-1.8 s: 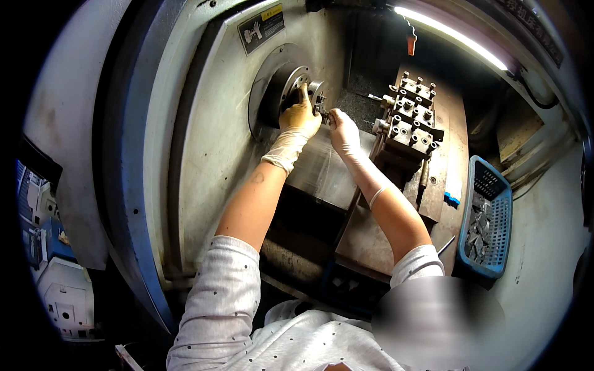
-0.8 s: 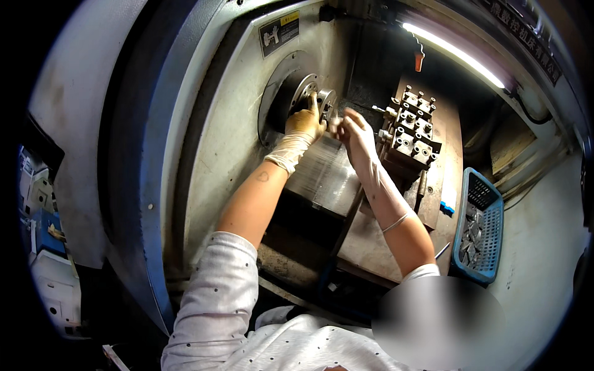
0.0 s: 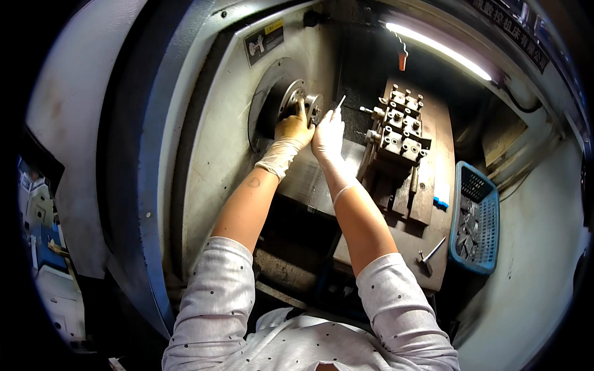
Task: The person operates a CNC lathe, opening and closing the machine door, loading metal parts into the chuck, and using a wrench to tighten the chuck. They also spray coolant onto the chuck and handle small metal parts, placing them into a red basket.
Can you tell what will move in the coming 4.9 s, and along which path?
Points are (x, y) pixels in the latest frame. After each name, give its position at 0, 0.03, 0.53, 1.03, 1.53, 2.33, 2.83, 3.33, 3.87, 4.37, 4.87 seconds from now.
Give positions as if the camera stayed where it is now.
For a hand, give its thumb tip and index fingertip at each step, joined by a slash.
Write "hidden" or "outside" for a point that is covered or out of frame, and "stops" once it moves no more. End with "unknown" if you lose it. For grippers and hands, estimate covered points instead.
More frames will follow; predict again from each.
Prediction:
L-shaped hex key: (338, 106) (338, 106) (335, 114) (334, 108) (329, 125) (316, 153) (333, 143) (324, 143) (319, 144) (317, 142) (324, 143)
left hand: (313, 126)/(297, 96) (312, 126)/(297, 96) (310, 127)/(294, 97) (311, 129)/(293, 100) (312, 129)/(296, 101) (329, 98)/(307, 88) (319, 95)/(322, 95) (311, 102)/(316, 93) (317, 93)/(320, 92) (317, 95)/(322, 96) (314, 100)/(320, 93)
right hand: (325, 121)/(333, 109) (324, 121)/(332, 109) (316, 148)/(321, 126) (332, 116)/(342, 104) (330, 123)/(334, 117) (303, 167)/(303, 171) (317, 160)/(313, 157) (311, 155)/(308, 154) (304, 155)/(300, 151) (299, 158)/(300, 159) (309, 160)/(311, 160)

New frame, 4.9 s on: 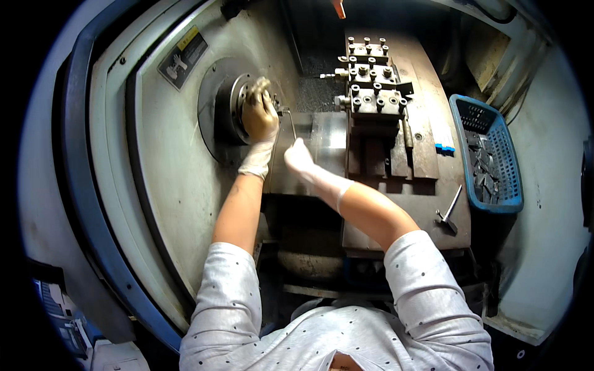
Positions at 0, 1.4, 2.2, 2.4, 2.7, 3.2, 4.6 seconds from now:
L-shaped hex key: (293, 128) (295, 128) (286, 127) (300, 140) (372, 199) (433, 259) hidden
round steel chuck with clamp fixture: (249, 106) (258, 101) (249, 106) (247, 105) (252, 104) (318, 228) hidden
left hand: (264, 90)/(267, 80) (260, 80)/(259, 74) (260, 79)/(262, 74) (257, 70)/(254, 66) (273, 67)/(256, 67) (403, 350)/(405, 306) outside
right hand: (289, 150)/(292, 148) (275, 141)/(265, 160) (281, 134)/(273, 151) (292, 145)/(285, 161) (385, 204)/(381, 195) (386, 315)/(376, 308) (117, 328)/(89, 314)

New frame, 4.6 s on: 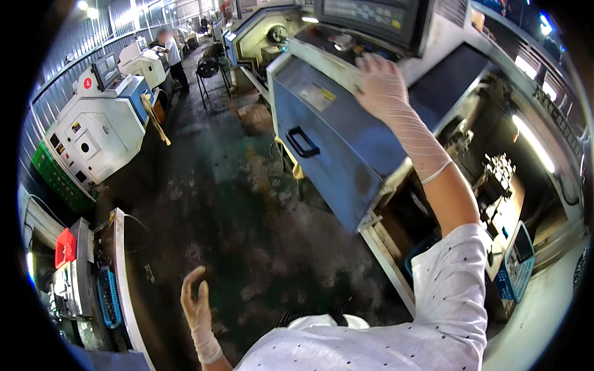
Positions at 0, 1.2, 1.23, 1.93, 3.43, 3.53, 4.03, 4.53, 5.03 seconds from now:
air blow gun with hose: hidden hidden hidden hidden (105, 233) (86, 238) (71, 335) hidden hidden
right hand: (356, 87)/(364, 61) (81, 340)/(78, 340) (78, 344)/(77, 344) unknown

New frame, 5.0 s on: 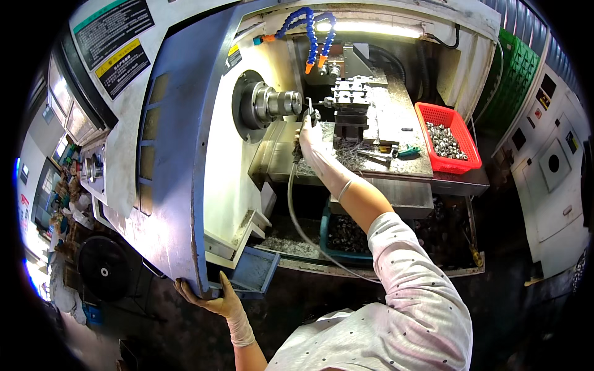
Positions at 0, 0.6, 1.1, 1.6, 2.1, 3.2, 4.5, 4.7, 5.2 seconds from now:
air blow gun with hose: (307, 121) (298, 124) (323, 120) (456, 245) hidden hidden hidden hidden hidden
small metal ring blank: hidden hidden hidden hidden hidden (309, 222) (299, 102) hidden hidden
left hand: (211, 277)/(182, 284) (204, 285)/(175, 284) (203, 283)/(172, 282) (201, 276)/(172, 278) (198, 283)/(171, 288) (207, 284)/(177, 289) (211, 291)/(184, 295) (223, 295)/(194, 290) (88, 189)/(83, 168)
right hand: (303, 117)/(300, 121) (303, 116)/(299, 119) (323, 116)/(317, 121) (458, 235)/(463, 234) (372, 218)/(375, 212) (308, 225)/(308, 214) (288, 109)/(296, 100) (287, 100)/(287, 101) (291, 101)/(303, 97)

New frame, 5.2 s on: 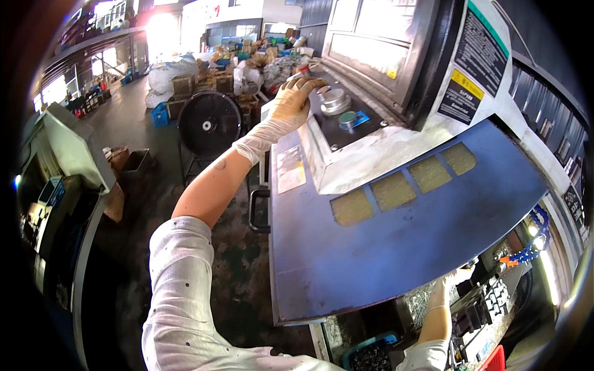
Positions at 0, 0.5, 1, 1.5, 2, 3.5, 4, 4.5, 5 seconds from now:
left hand: (302, 99)/(322, 83) (324, 119)/(337, 94) (366, 163)/(355, 105) unknown
right hand: (468, 255)/(474, 261) (468, 258)/(476, 265) (429, 290)/(435, 283) unknown

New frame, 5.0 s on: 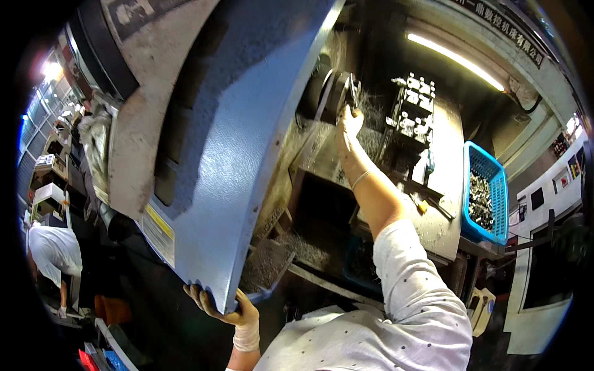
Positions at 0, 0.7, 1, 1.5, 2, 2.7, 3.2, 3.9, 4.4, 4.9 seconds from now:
small machined metal fitting: (354, 110) (493, 192) hidden hidden hidden hidden hidden hidden hidden hidden
small dark metal blank: hidden hidden hidden hidden (392, 265) (328, 148) (353, 112) (358, 109) (360, 98) hidden
left hand: (228, 292)/(200, 291) (221, 279)/(191, 281) (212, 276)/(178, 282) (216, 276)/(183, 279) (215, 278)/(183, 281) (217, 281)/(191, 285) (218, 285)/(195, 287) (222, 293)/(196, 294) (226, 289)/(198, 291) (232, 291)/(205, 288)
right hand: (347, 106)/(354, 106) (484, 195)/(491, 189) (442, 268)/(446, 264) (406, 257)/(410, 250) (391, 267)/(389, 261) (332, 138)/(329, 139) (357, 111)/(355, 108) (354, 108)/(353, 110) (359, 96)/(358, 87) (354, 88)/(363, 87)

